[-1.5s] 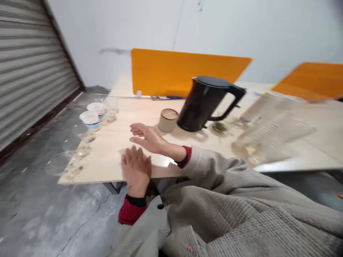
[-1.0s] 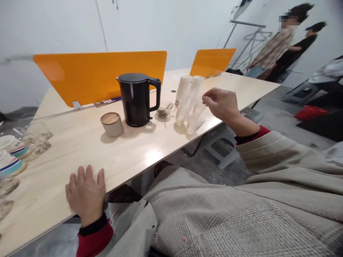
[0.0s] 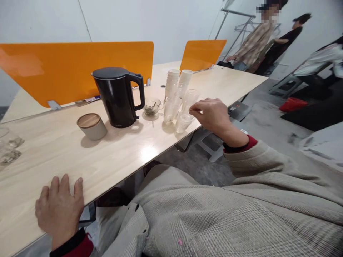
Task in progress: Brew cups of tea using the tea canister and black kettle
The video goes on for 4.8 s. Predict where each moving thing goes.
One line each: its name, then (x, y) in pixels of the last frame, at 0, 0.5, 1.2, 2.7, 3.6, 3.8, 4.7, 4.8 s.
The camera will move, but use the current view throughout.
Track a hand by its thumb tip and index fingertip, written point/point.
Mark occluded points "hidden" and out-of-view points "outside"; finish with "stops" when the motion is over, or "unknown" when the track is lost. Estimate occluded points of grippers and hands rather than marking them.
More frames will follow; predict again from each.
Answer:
clear plastic cup: (184, 123) (118, 138) (98, 154) (100, 148) stops
beige ceramic tea canister: (93, 128) (93, 128) (93, 128) (85, 114) (108, 171) (109, 170) (110, 166) (109, 165)
round wooden canister lid: (88, 121) (88, 121) (88, 121) (82, 104) (104, 166) (104, 165) (132, 144) (132, 144)
left hand: (81, 180)/(72, 165) (79, 181)/(69, 176) (80, 182)/(70, 176) (98, 161)/(66, 154) (120, 174)/(94, 161) (120, 171)/(95, 159) stops
right hand: (192, 110)/(189, 113) (121, 138)/(121, 142) (103, 153)/(98, 151) (76, 118)/(76, 88) (98, 184)/(97, 150) (96, 180)/(97, 151) (130, 143)/(133, 128) (143, 121)/(149, 110)

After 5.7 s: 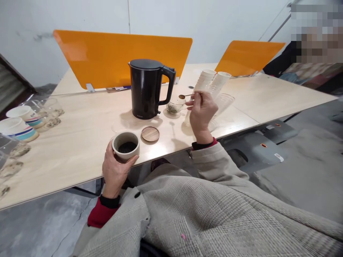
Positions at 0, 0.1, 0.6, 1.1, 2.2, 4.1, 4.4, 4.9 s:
long golden spoon: (192, 95) (194, 96) (152, 127) (138, 139) (145, 110) (176, 106) (183, 105) (183, 105)
right hand: (199, 92)/(191, 93) (208, 94)/(200, 94) (160, 124)/(158, 125) (136, 140)/(135, 145) (158, 105)/(154, 110) (177, 100)/(173, 101) (167, 116)/(170, 107) (144, 135)/(145, 122)

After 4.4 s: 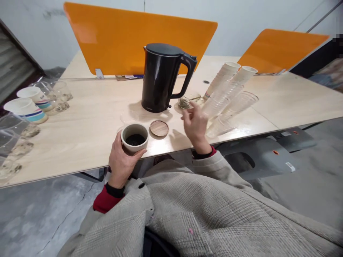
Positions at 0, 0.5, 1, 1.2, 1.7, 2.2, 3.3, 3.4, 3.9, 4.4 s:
beige ceramic tea canister: (135, 140) (139, 142) (136, 145) (136, 146) (135, 144) (96, 109) (125, 102) stops
round wooden canister lid: (159, 128) (160, 123) (132, 138) (132, 139) (133, 139) (91, 98) (124, 93) stops
left hand: (144, 148)/(122, 129) (148, 151)/(125, 132) (144, 150)/(125, 131) (144, 150)/(126, 131) (144, 150)/(122, 131) (108, 114)/(85, 101) (129, 109)/(122, 92) (124, 109)/(117, 89) (124, 132)/(124, 119) (125, 137)/(126, 125)
right hand: (180, 110)/(184, 100) (153, 128)/(155, 114) (125, 149)/(125, 126) (125, 148)/(124, 128) (135, 140)/(130, 118) (145, 133)/(143, 127) (142, 138)/(140, 129) (141, 138)/(140, 125) (137, 137)/(136, 122) (137, 140)/(135, 124)

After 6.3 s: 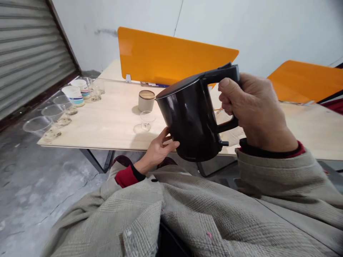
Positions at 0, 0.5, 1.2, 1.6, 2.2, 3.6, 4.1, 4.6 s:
black electric kettle: (190, 118) (188, 119) (187, 119) (187, 118) (187, 117) (181, 93) (178, 89) (181, 87)
left hand: (181, 141)/(176, 126) (180, 137)/(174, 134) (181, 135)/(174, 140) (181, 133)/(175, 140) (181, 133)/(176, 139) (124, 122)/(120, 117) (126, 123)/(123, 120) (127, 122)/(124, 118)
right hand: (218, 80)/(221, 93) (197, 79)/(202, 88) (184, 79)/(187, 87) (179, 77)/(182, 85) (175, 74)/(179, 84) (215, 73)/(210, 86) (210, 72)/(204, 82) (199, 96)/(201, 86)

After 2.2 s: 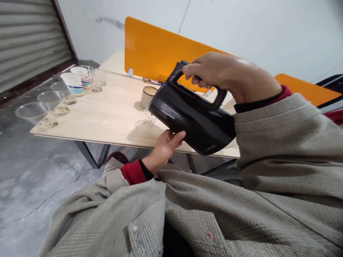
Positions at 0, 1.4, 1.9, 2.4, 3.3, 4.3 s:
black electric kettle: (192, 116) (186, 92) (183, 88) stops
left hand: (188, 130)/(180, 137) (128, 116)/(123, 111) (128, 117)/(125, 114) (130, 117)/(126, 112) (141, 125)/(137, 117) (143, 124)/(137, 116)
right hand: (186, 71)/(189, 82) (223, 76)/(216, 88) (215, 74)/(209, 84) (204, 96)/(206, 87) (151, 131)/(158, 121) (152, 131)/(159, 121)

